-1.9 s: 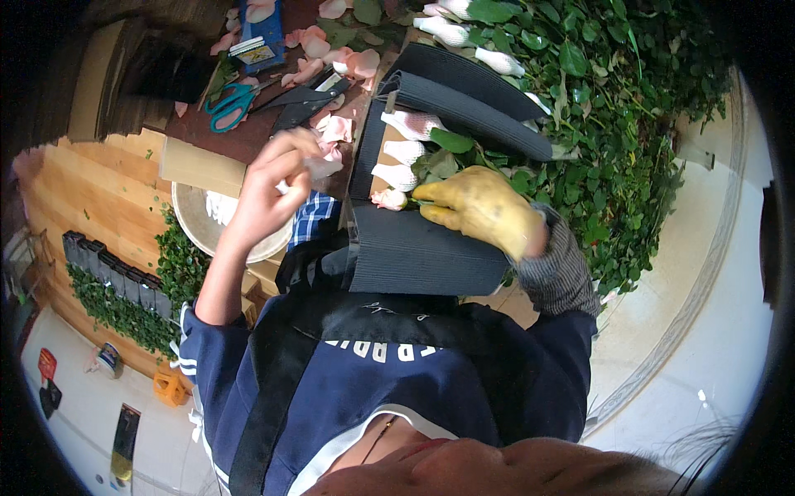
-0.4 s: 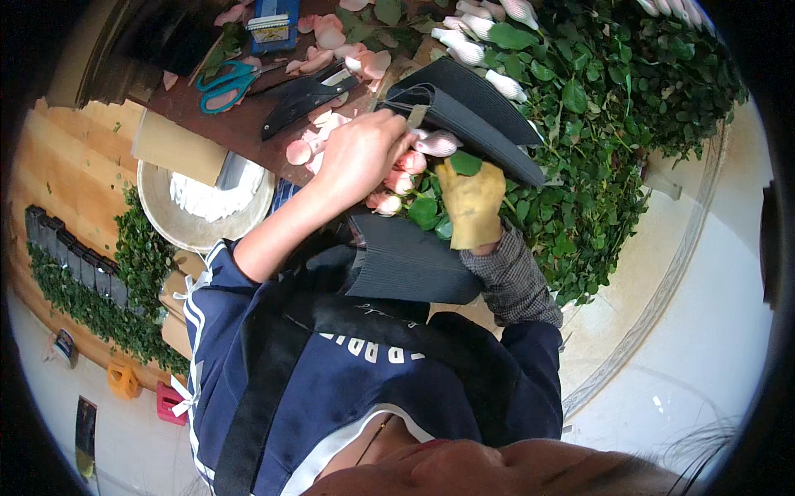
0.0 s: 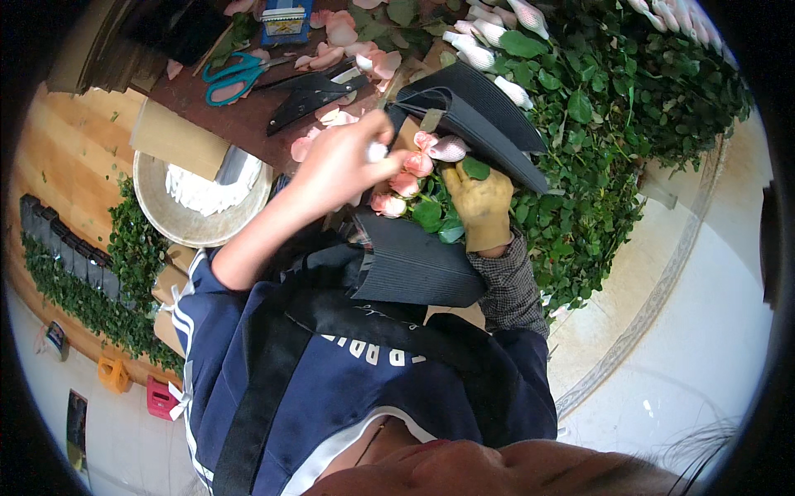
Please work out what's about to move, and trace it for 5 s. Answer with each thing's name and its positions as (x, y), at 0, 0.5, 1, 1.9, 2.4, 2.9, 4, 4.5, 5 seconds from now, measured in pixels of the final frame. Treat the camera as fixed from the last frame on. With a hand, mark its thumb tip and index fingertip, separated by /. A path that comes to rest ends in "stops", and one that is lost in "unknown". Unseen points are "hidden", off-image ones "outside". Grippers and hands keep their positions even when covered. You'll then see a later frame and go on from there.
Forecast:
black corrugated wrapping sheet: (416, 260) (416, 260) (416, 260) (416, 260) (416, 260) (416, 260) (537, 264) (413, 223) (401, 195)
bunch of white foam net sleeves: (376, 151) (301, 158) (211, 205) hidden hidden hidden hidden hidden hidden
left hand: (397, 159)/(374, 150) (290, 168)/(284, 175) (216, 186)/(210, 169) (382, 195)/(390, 173) (373, 190)/(378, 172) (397, 161)/(392, 129) (402, 142)/(391, 116) (355, 111)/(363, 103) unknown
right hand: (448, 164)/(456, 164) (458, 168)/(464, 168) (463, 181)/(466, 164) (389, 216)/(405, 185) (413, 176)/(429, 156) (433, 182)/(442, 157) (591, 324)/(589, 306) (432, 191)/(436, 136) (407, 192)/(424, 133)

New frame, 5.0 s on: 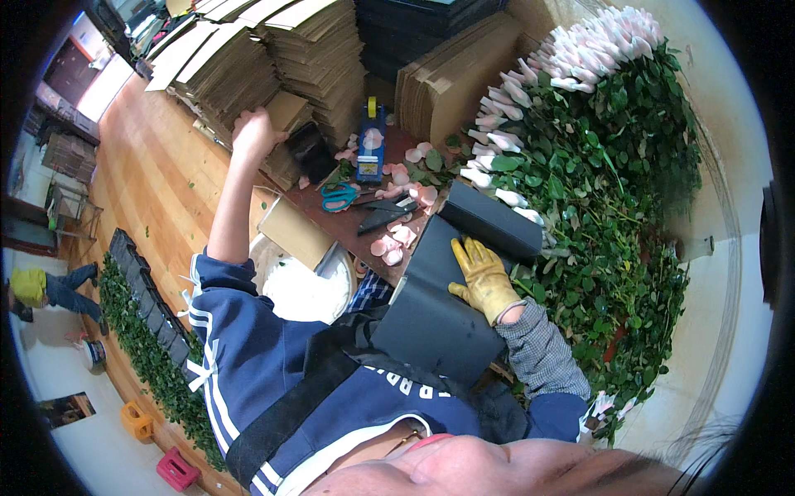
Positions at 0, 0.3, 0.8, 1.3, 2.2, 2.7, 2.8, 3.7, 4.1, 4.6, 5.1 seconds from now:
black corrugated wrapping sheet: (445, 285) (442, 291) (442, 296) (432, 310) (478, 263) (479, 277) stops
small brown cardboard piece: (281, 114) (277, 120) (267, 114) (434, 252) (448, 250) (469, 250) stops
left hand: (286, 138)/(260, 121) (280, 129)/(251, 116) (272, 139)/(249, 109) (431, 245)/(414, 246) (444, 285)/(429, 283) (428, 277)/(424, 264) stops
right hand: (451, 287)/(457, 241) (450, 287)/(456, 241) (446, 288)/(452, 242) (457, 269)/(459, 247) (428, 280)/(436, 237) (560, 188)/(570, 165) (574, 199)/(576, 187) (539, 218)/(544, 191) (569, 155)/(580, 146) (567, 184)/(571, 185) (565, 195)/(573, 186)

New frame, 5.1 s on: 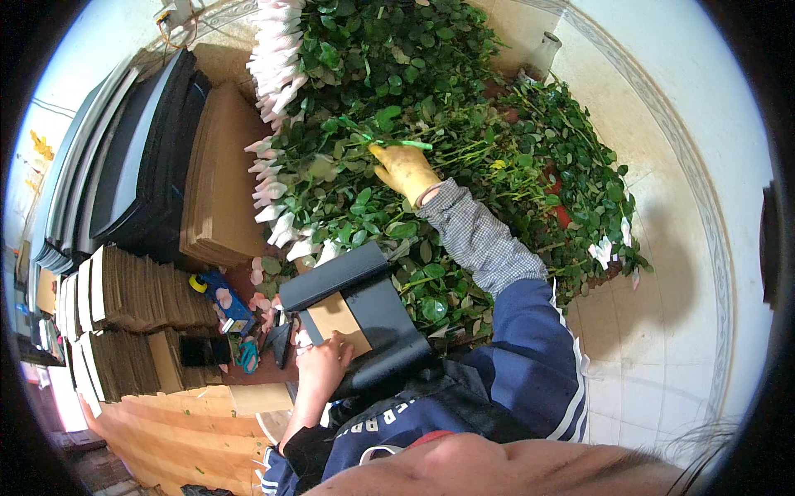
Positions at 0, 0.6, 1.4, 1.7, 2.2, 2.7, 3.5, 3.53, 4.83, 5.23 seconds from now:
long-stemmed pink rose: hidden (297, 135) (334, 240) (389, 318) (385, 333) stops
long-stemmed pink rose: hidden (295, 121) (327, 225) (395, 296) (408, 300) (392, 281) hidden hidden hidden hidden
long-stemmed pink rose: hidden hidden hidden hidden hidden hidden hidden hidden (370, 288) (387, 312)
left hand: (348, 347)/(340, 341) (349, 342)/(341, 338) (351, 331)/(343, 316) (328, 331)/(337, 320) (349, 343)/(346, 328) (349, 343)/(350, 329) (343, 352)/(343, 332) (343, 352)/(344, 332) (360, 361)/(344, 331) (343, 349)/(343, 334)
right hand: (381, 170)/(380, 155) (349, 110)/(336, 107) (430, 195)/(394, 197) (459, 293)/(442, 288) (480, 279)/(459, 269) (467, 268)/(456, 259) (432, 313)/(423, 297) (433, 313)/(425, 295) (442, 246)/(426, 239) (455, 288)/(450, 283)

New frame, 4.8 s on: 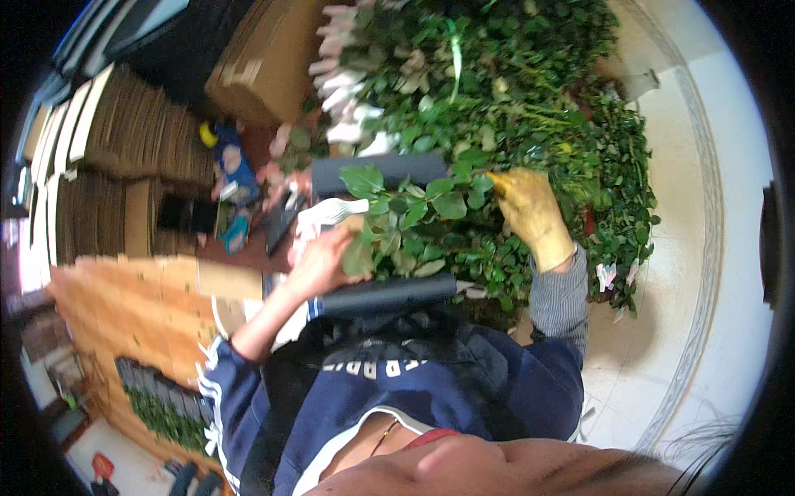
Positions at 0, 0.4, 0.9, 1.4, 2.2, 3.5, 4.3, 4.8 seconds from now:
long-stemmed pink rose: (410, 201) (410, 232) (406, 237) stops
left hand: (361, 276)/(354, 237) (348, 257)/(354, 240) (346, 256)/(358, 223) (349, 265)/(354, 230) (352, 259)/(357, 226) stops
right hand: (495, 190)/(484, 176) (479, 235)/(475, 228) (462, 97)/(455, 84) (442, 59)/(437, 54) (448, 76)/(463, 50) (473, 55)/(474, 43) (478, 105)/(466, 97) (465, 93)/(470, 76)

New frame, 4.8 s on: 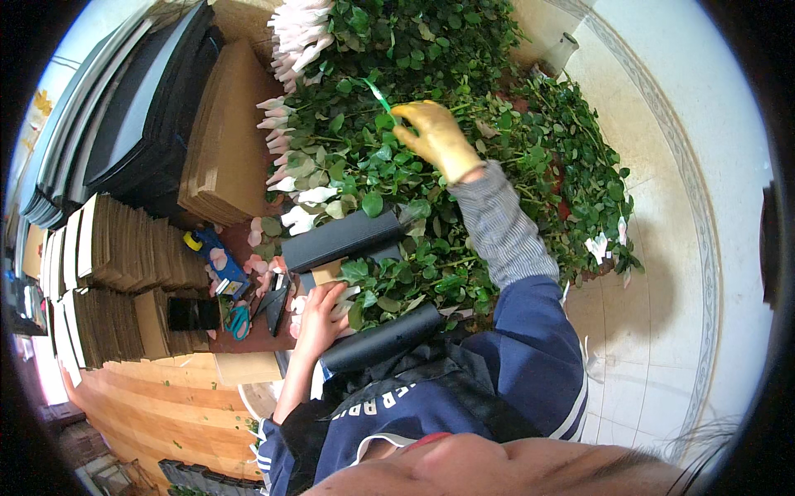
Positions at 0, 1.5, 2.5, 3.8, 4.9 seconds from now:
long-stemmed pink rose: (391, 304) (391, 304) (391, 304) (391, 304) (359, 329)
long-stemmed pink rose: hidden hidden (334, 123) (385, 251) (355, 260)
left hand: (346, 316)/(342, 285) (345, 312)/(338, 283) (348, 312)/(330, 280) (355, 307)/(344, 284) (340, 334)/(336, 334)
right hand: (398, 140)/(398, 123) (456, 248)/(453, 246) (383, 124)/(373, 116) (449, 246)/(437, 234) (368, 330)/(340, 320)

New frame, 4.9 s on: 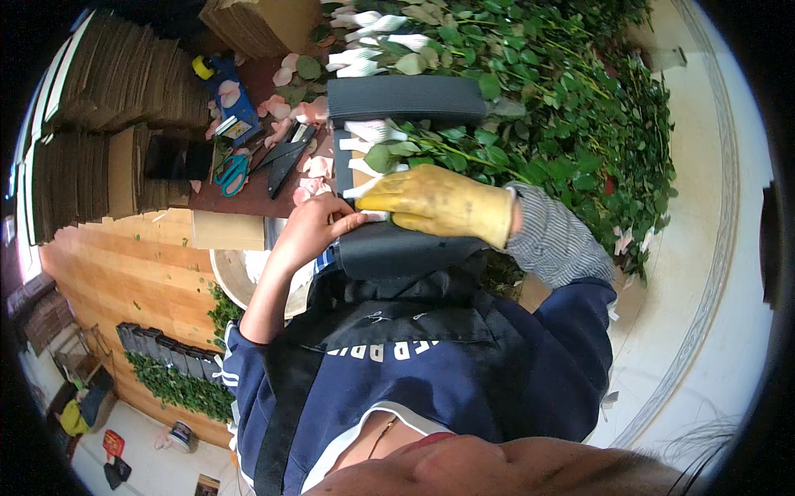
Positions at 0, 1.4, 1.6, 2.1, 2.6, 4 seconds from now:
bunch of white foam net sleeves: (370, 216) (281, 161) (318, 168) (310, 183) (313, 195) hidden
long-stemmed pink rose: (385, 217) (398, 206) (398, 206) (398, 206) (398, 206) (389, 209)
left hand: (356, 216)/(349, 214) (282, 167)/(285, 168) (327, 165)/(326, 165) (303, 181)/(305, 179) (311, 210)/(301, 208) (374, 220)/(369, 191)
right hand: (399, 222)/(369, 201) (411, 172)/(413, 160) (420, 154)/(422, 155) (417, 150)/(425, 151) (420, 146)/(425, 141) (395, 168)/(408, 148)

